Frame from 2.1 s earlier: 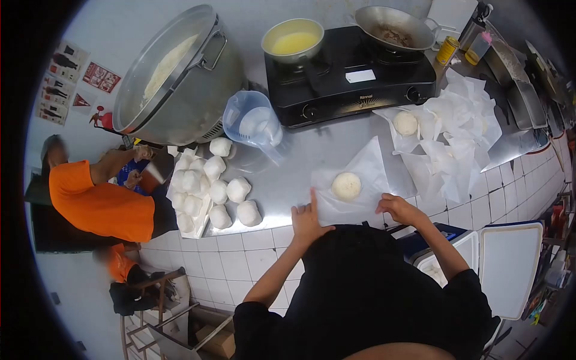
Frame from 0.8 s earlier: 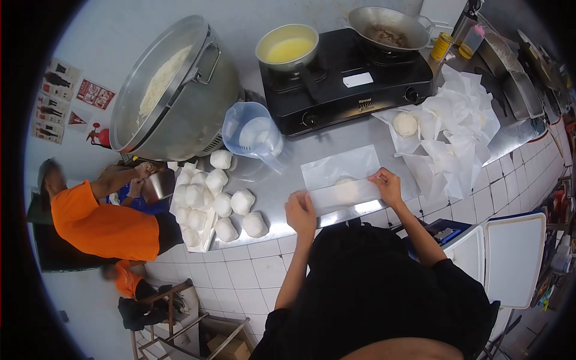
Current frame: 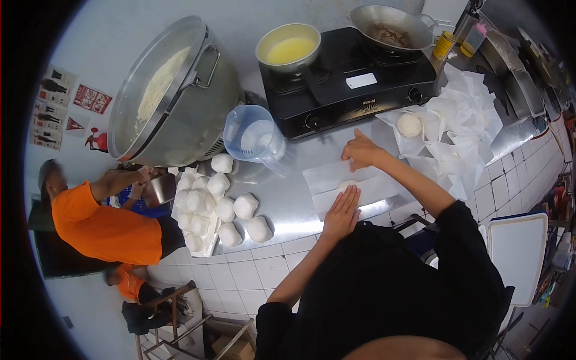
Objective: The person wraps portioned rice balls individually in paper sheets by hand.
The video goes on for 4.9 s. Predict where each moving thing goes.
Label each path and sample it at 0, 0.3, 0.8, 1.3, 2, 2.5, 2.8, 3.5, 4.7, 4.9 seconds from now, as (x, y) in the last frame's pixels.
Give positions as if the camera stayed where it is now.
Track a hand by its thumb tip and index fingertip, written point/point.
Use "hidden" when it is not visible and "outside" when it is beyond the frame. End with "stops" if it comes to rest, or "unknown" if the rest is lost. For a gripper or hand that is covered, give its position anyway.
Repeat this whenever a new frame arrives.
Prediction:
rice ball with white paper wrapper: (347, 190) (346, 193) (351, 196) (356, 203) (354, 200) (353, 198) (352, 196) (344, 203) (273, 193) (241, 182)
left hand: (359, 211)/(357, 190) (356, 210)/(355, 193) (333, 205)/(342, 196) (336, 217)/(342, 212) (337, 212)/(336, 206) (337, 206)/(336, 205) (337, 201)/(334, 196) (344, 201)/(335, 195) (255, 180)/(260, 188) (234, 165)/(231, 175)
right hand: (354, 170)/(350, 161) (362, 190)/(359, 187) (370, 193)/(364, 190) (380, 201)/(376, 197) (374, 198)/(367, 191) (367, 195)/(360, 181) (362, 192)/(347, 174) (354, 206)/(341, 190) (294, 200)/(289, 179) (371, 151)/(382, 129)

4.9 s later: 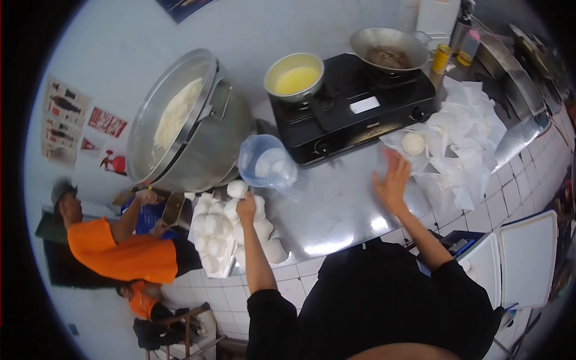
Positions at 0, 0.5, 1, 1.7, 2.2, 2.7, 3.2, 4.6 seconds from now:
rice ball with white paper wrapper: (413, 143) (391, 163) (360, 219) (357, 215) (357, 214) (356, 220) (360, 217) (356, 214)
left hand: (249, 191)/(247, 200) (274, 203)/(267, 197) (339, 258)/(342, 244) (324, 222)/(323, 227) (365, 236)/(369, 219) (363, 233)/(369, 218) (345, 222)/(351, 213) (342, 222)/(342, 219)
right hand: (377, 173)/(386, 151) (374, 200)/(372, 198) (396, 230)/(396, 229) (392, 205)/(395, 209) (378, 191)/(381, 176) (368, 210)/(364, 208) (375, 219)/(364, 218) (373, 211)/(360, 199)

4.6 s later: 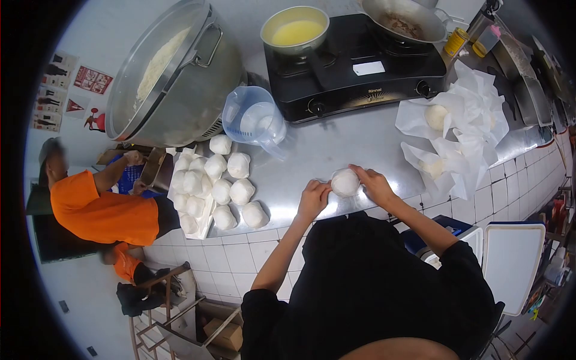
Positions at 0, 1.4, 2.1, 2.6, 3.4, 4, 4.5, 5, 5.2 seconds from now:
rice ball with white paper wrapper: (345, 183) (321, 193) (303, 190) (262, 187) (266, 192) stops
rice ball with white paper wrapper: (433, 166) (433, 166) (433, 166) (415, 164) (342, 189) (339, 185) (339, 183) (336, 182) (330, 181)
left hand: (330, 189)/(330, 186) (324, 186)/(318, 191) (287, 175)/(303, 178) (271, 173)/(268, 171) (316, 222)/(321, 219) (308, 187)/(304, 197) (339, 205)/(349, 192) (334, 197)/(345, 189) (327, 191)/(337, 184)
right hand: (364, 182)/(352, 167) (336, 194)/(327, 182) (317, 192)/(308, 173) (361, 189)/(377, 164) (371, 210)/(366, 208) (369, 174)/(369, 178) (368, 166)/(373, 162) (340, 159)/(337, 150) (350, 179)/(344, 177)

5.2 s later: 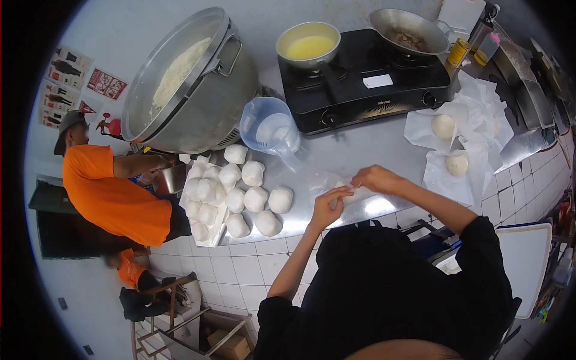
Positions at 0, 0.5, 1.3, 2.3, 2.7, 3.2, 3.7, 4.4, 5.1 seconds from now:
rice ball with white paper wrapper: (343, 189) (342, 196) (348, 193) (345, 190) (341, 194) (336, 206) (335, 201) (336, 189) (322, 184)
left hand: (340, 198)/(350, 191) (306, 198)/(308, 187) (329, 210)/(335, 201) (331, 195)/(326, 191) (331, 178)/(328, 173) (341, 197)/(332, 196) (344, 193)/(332, 199) (325, 174)/(327, 178) (335, 180)/(327, 166)
right hand: (362, 187)/(356, 185) (369, 192)/(359, 193) (372, 197)/(362, 188) (353, 179)/(345, 166) (358, 196)/(336, 176) (343, 216)/(336, 192) (345, 194)/(340, 186) (342, 184)/(337, 171) (398, 181)/(419, 165)

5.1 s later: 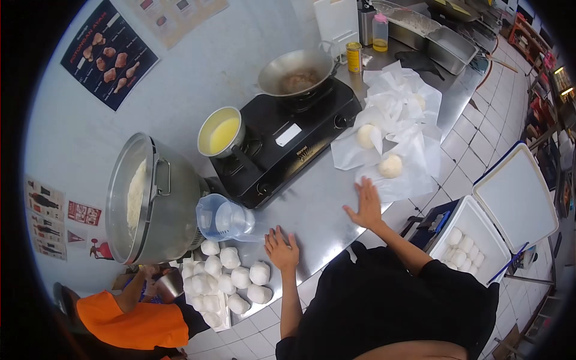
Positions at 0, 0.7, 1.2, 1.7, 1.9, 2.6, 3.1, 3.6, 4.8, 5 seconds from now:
rice ball with white paper wrapper: (391, 166) (331, 216) (331, 220) (331, 219) (331, 218) (327, 220) (325, 224) (321, 226) (330, 223) (329, 222)
left hand: (292, 236)/(280, 228) (331, 263)/(322, 249) (311, 242)/(314, 243) (304, 238)/(305, 239) (332, 238)/(333, 226) (341, 233)/(338, 218) (316, 231)/(313, 225) (292, 235)/(286, 220) (317, 241)/(318, 232) (312, 233)/(313, 227)
right hand: (346, 209)/(357, 185) (374, 237)/(356, 232) (359, 207)/(359, 208) (347, 203)/(349, 203) (347, 204)/(349, 204) (319, 202)/(306, 194) (337, 215)/(331, 215) (341, 222)/(335, 220) (351, 223)/(343, 215) (348, 216)/(338, 207)

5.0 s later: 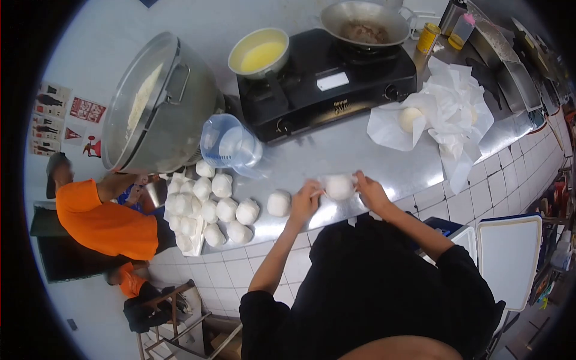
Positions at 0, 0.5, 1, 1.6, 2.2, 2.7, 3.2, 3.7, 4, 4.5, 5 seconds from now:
rice ball with white paper wrapper: (338, 187) (338, 186) (338, 185) (335, 197) (314, 197) (268, 226) stops
rice ball with white paper wrapper: (409, 120) (409, 120) (409, 120) (409, 120) (409, 120) (409, 120) (366, 144) (356, 186) (354, 184) (355, 181) (352, 176)
left hand: (318, 192)/(320, 187) (321, 188)/(322, 186) (322, 179)/(323, 170) (326, 189)/(325, 185) (290, 190)/(306, 184) (250, 214)/(257, 217) (296, 203)/(292, 202) (323, 217)/(328, 212) (322, 187)/(319, 198) (358, 200)/(364, 187) (361, 201)/(365, 181)
right hand: (359, 189)/(353, 176) (353, 180)/(346, 165) (351, 186)/(330, 169) (343, 200)/(333, 182) (322, 188)/(313, 179) (324, 170)/(322, 154) (352, 212)/(350, 182) (392, 195)/(385, 194) (383, 168)/(385, 174) (379, 171)/(379, 180) (352, 158)/(349, 140)

